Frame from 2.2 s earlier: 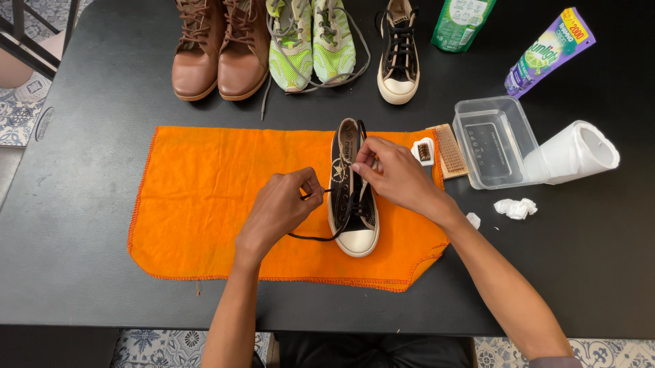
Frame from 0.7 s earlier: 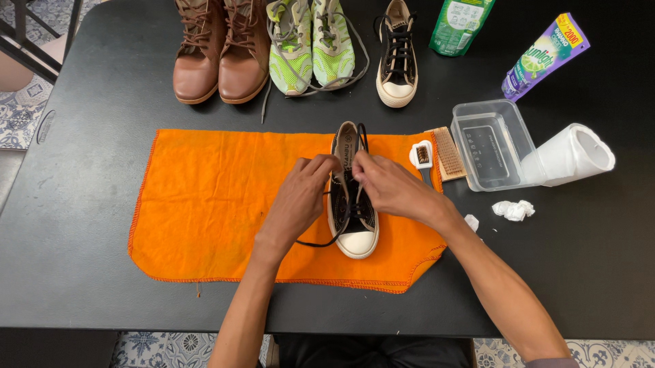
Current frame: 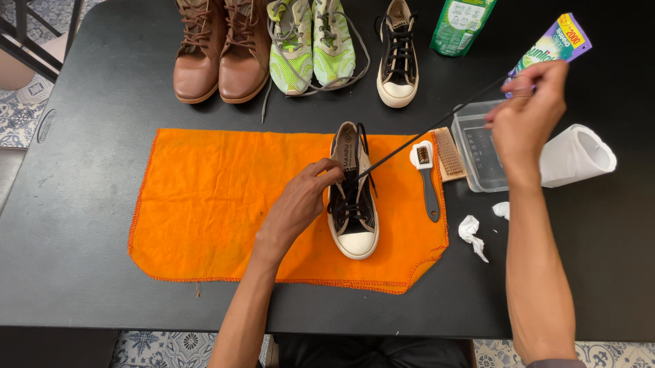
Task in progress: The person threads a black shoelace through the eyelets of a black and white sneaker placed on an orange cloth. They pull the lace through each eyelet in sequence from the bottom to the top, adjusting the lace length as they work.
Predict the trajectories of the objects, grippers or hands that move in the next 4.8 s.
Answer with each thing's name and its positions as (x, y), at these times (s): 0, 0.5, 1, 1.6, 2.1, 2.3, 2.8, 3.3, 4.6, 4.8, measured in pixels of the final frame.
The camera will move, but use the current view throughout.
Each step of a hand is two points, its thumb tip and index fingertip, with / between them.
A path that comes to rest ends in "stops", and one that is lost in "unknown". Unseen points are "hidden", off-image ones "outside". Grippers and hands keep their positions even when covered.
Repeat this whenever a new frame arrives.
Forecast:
black shoelace: (368, 171) (373, 168) (365, 152) (320, 175) (345, 168) (354, 173) (348, 184) (346, 185) (363, 181) (362, 184)
left hand: (311, 188)/(336, 185) (339, 186)/(348, 187) (350, 180)/(344, 183) (298, 151)/(307, 151) (330, 171)/(340, 139) (334, 183)/(352, 180) (327, 183)/(331, 192) (320, 183)/(351, 171) (355, 190)/(348, 190) (352, 191)/(352, 184)
right hand: (528, 80)/(525, 81) (562, 74)/(557, 71) (477, 77)/(481, 81) (438, 102)/(444, 102) (360, 159)/(353, 145) (380, 175)/(364, 156) (379, 167)/(364, 169) (373, 162)/(343, 159) (453, 124)/(450, 122) (400, 170)/(393, 171)

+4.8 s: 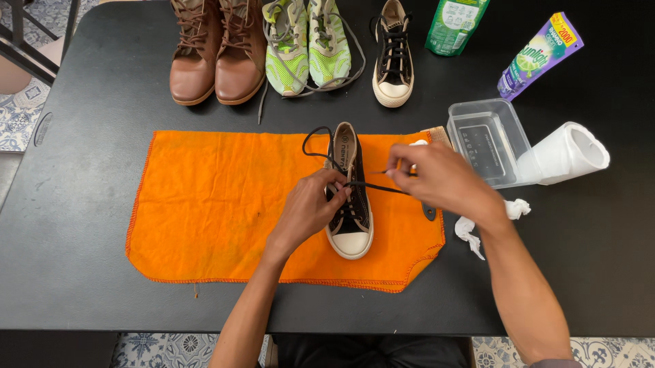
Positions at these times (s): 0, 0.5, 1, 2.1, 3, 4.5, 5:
black shoelace: (357, 184) (354, 186) (354, 186) (351, 198) (345, 193) (346, 189) (346, 182)
left hand: (347, 192)/(347, 185) (346, 190)/(348, 186) (346, 191)/(348, 186) (348, 187)/(350, 182) (323, 163)/(308, 141) (317, 181)/(329, 190) (347, 182)/(339, 175)
right hand: (394, 170)/(387, 171) (378, 185)/(383, 191) (373, 190)/(378, 194) (367, 186)/(363, 184) (355, 175)/(355, 181) (372, 173)/(357, 175) (354, 182)/(356, 189)

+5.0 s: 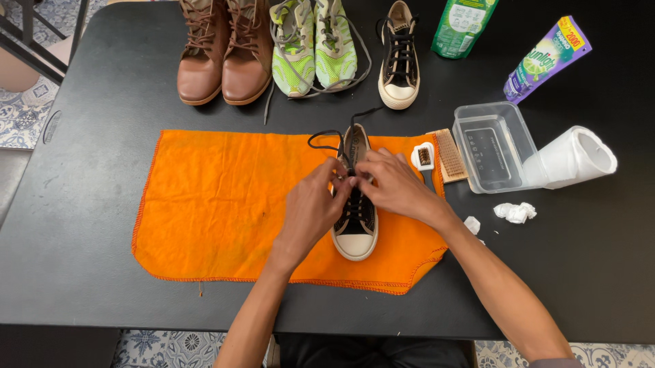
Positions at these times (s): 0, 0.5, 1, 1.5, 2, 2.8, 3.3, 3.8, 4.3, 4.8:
black shoelace: (352, 182) (352, 184) (353, 183) (355, 178) (355, 170) (367, 177) (372, 175) (344, 190) (343, 202) (348, 202)
left hand: (353, 182)/(345, 175) (332, 170)/(350, 164) (337, 177)/(348, 176) (334, 180)/(342, 186) (339, 175)/(358, 165) (344, 174)/(352, 157) (336, 160)/(345, 162) (326, 163)/(330, 157) (321, 192)/(323, 190) (332, 188)/(333, 189)
right hand: (359, 183)/(362, 190) (360, 168)/(363, 178) (353, 179)/(364, 182) (356, 159)/(363, 170) (386, 130)/(384, 136) (418, 111)/(407, 120) (455, 120)/(458, 113) (345, 166)/(340, 172) (353, 175)/(357, 180) (355, 173)/(355, 180)

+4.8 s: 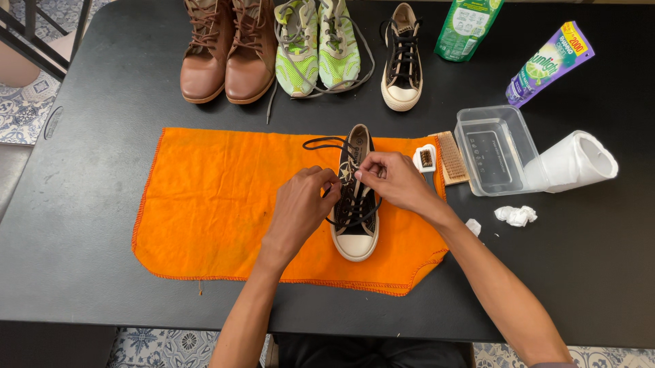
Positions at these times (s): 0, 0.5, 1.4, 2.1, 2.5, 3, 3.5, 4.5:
black shoelace: (352, 202) (354, 195) (363, 179) (373, 161) (364, 167) (362, 174) (357, 182) (360, 175)
left hand: (336, 188)/(338, 189) (344, 184)/(347, 185) (362, 188)/(360, 177) (359, 190)/(361, 167) (356, 178)/(363, 171) (346, 195)/(362, 170) (345, 182)/(367, 169) (335, 175)/(351, 179)
right hand: (359, 173)/(360, 180) (363, 181)/(356, 179) (370, 179)/(364, 180) (417, 121)/(414, 121) (401, 130)/(400, 130) (403, 136)/(412, 112) (365, 171)/(368, 172) (397, 126)/(391, 131)

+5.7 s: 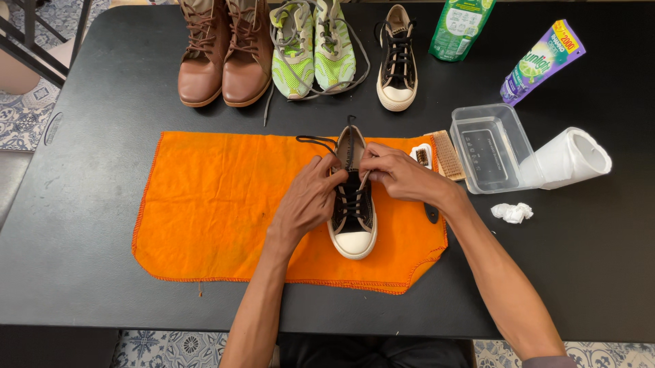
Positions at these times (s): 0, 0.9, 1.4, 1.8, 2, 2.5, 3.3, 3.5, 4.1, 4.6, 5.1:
black shoelace: (351, 188) (347, 182) (385, 139) (383, 140) (384, 146) (372, 159) (358, 184) (357, 184) (357, 182) (346, 167) (359, 168)
left hand: (326, 191)/(344, 187) (332, 134)/(330, 144) (378, 147)/(380, 158) (352, 152)/(350, 166) (346, 158)/(347, 168) (348, 153)/(352, 161) (346, 175)/(355, 174) (350, 180)/(357, 178) (347, 175)/(352, 174) (280, 134)/(282, 126) (325, 147)/(305, 109)
right hand: (371, 174)/(360, 182) (369, 166)/(362, 166) (406, 124)/(375, 128) (504, 75)/(478, 93) (518, 74)/(490, 90) (411, 160)/(385, 137) (376, 182)/(377, 186) (375, 183)/(375, 186) (374, 168)/(362, 175) (356, 172)/(359, 174) (366, 156)/(369, 161)

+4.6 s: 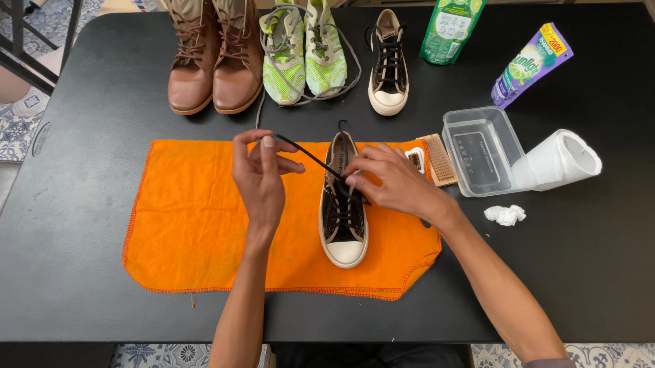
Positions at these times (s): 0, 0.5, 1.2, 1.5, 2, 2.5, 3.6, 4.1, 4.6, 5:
black shoelace: (336, 174) (349, 173) (354, 181) (353, 179) (352, 174) (345, 185) (333, 179) (345, 184) (347, 185) (342, 181)
left hand: (267, 142)/(269, 133) (314, 154)/(292, 116) (343, 193)/(331, 189) (333, 184)/(330, 187) (332, 178)/(324, 187) (327, 183)/(322, 187) (253, 138)/(271, 168) (347, 191)/(343, 190) (340, 185)/(341, 178) (332, 181)/(334, 176)
right hand: (347, 178)/(350, 179) (356, 162)/(359, 166) (363, 144)/(364, 152) (367, 144)/(367, 152) (367, 145)/(367, 151) (357, 156)/(359, 153) (355, 170)/(350, 158) (348, 163)/(347, 142) (351, 163)/(348, 144) (353, 192)/(352, 185)

